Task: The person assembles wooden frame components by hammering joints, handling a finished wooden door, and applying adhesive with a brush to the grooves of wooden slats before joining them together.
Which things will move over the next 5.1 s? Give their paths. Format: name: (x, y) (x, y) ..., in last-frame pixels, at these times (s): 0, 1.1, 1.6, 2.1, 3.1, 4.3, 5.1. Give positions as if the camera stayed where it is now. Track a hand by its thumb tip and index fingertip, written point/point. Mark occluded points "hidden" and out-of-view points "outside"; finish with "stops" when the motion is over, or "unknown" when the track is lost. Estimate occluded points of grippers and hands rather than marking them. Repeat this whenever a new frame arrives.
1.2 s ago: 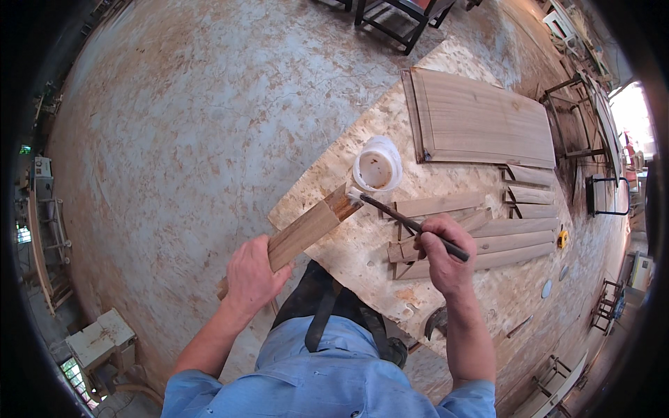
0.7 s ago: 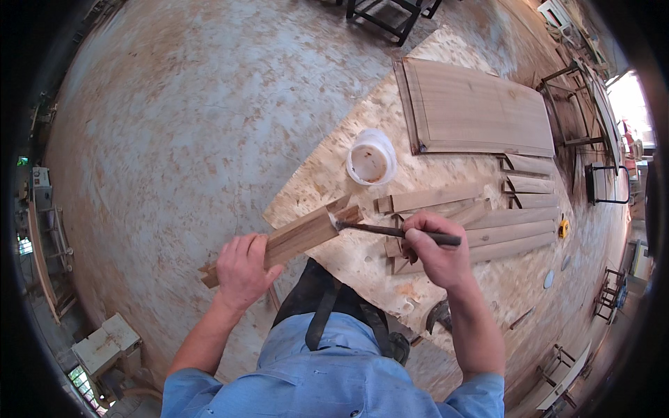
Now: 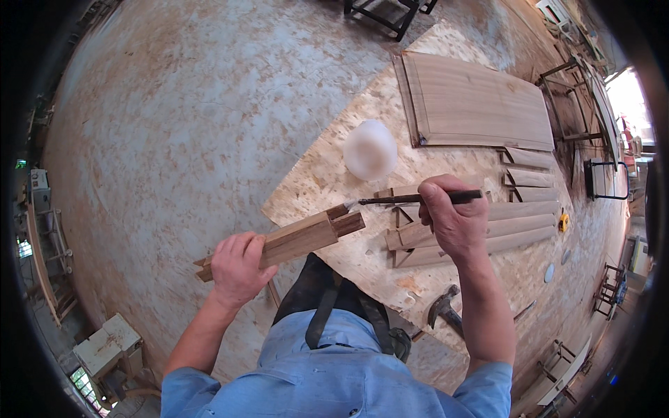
grooved wooden slat: (282, 243) (266, 244) (267, 249) (279, 262) (217, 198) (227, 201) (241, 212)
black-handled glue brush: (414, 199) (374, 242) (398, 215) (399, 198) (400, 168) (389, 218) (388, 218)
left hand: (267, 263)/(262, 238) (255, 262)/(252, 237) (257, 265)/(263, 256) (267, 279)/(279, 273) (200, 191)/(213, 182) (224, 203)/(224, 186) (228, 204)/(237, 200)
right hand: (415, 188)/(412, 195) (373, 241)/(378, 237) (430, 218)/(419, 219) (420, 202)/(409, 202) (420, 154)/(410, 163) (405, 215)/(396, 218) (408, 214)/(398, 218)

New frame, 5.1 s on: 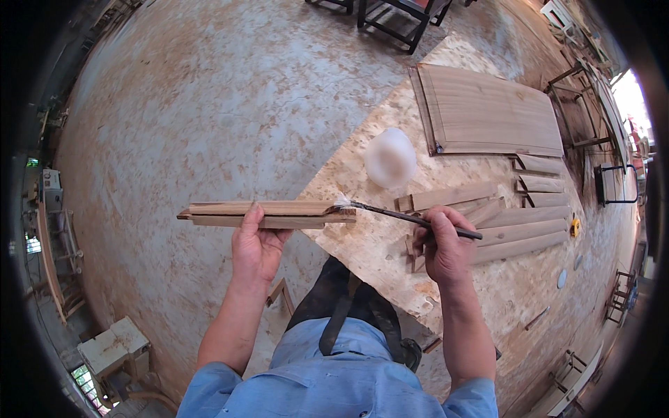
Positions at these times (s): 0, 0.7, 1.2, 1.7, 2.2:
black-handled glue brush: (410, 218) (412, 216) (410, 215) (373, 234) (418, 205)
left hand: (255, 206)/(263, 203) (253, 204)/(262, 202) (250, 202)/(261, 202) (255, 197)/(265, 197) (239, 198)/(255, 197)
right hand: (429, 215)/(419, 219) (429, 209)/(420, 215) (430, 209)/(422, 215) (380, 249)/(384, 244) (421, 212)/(421, 211)

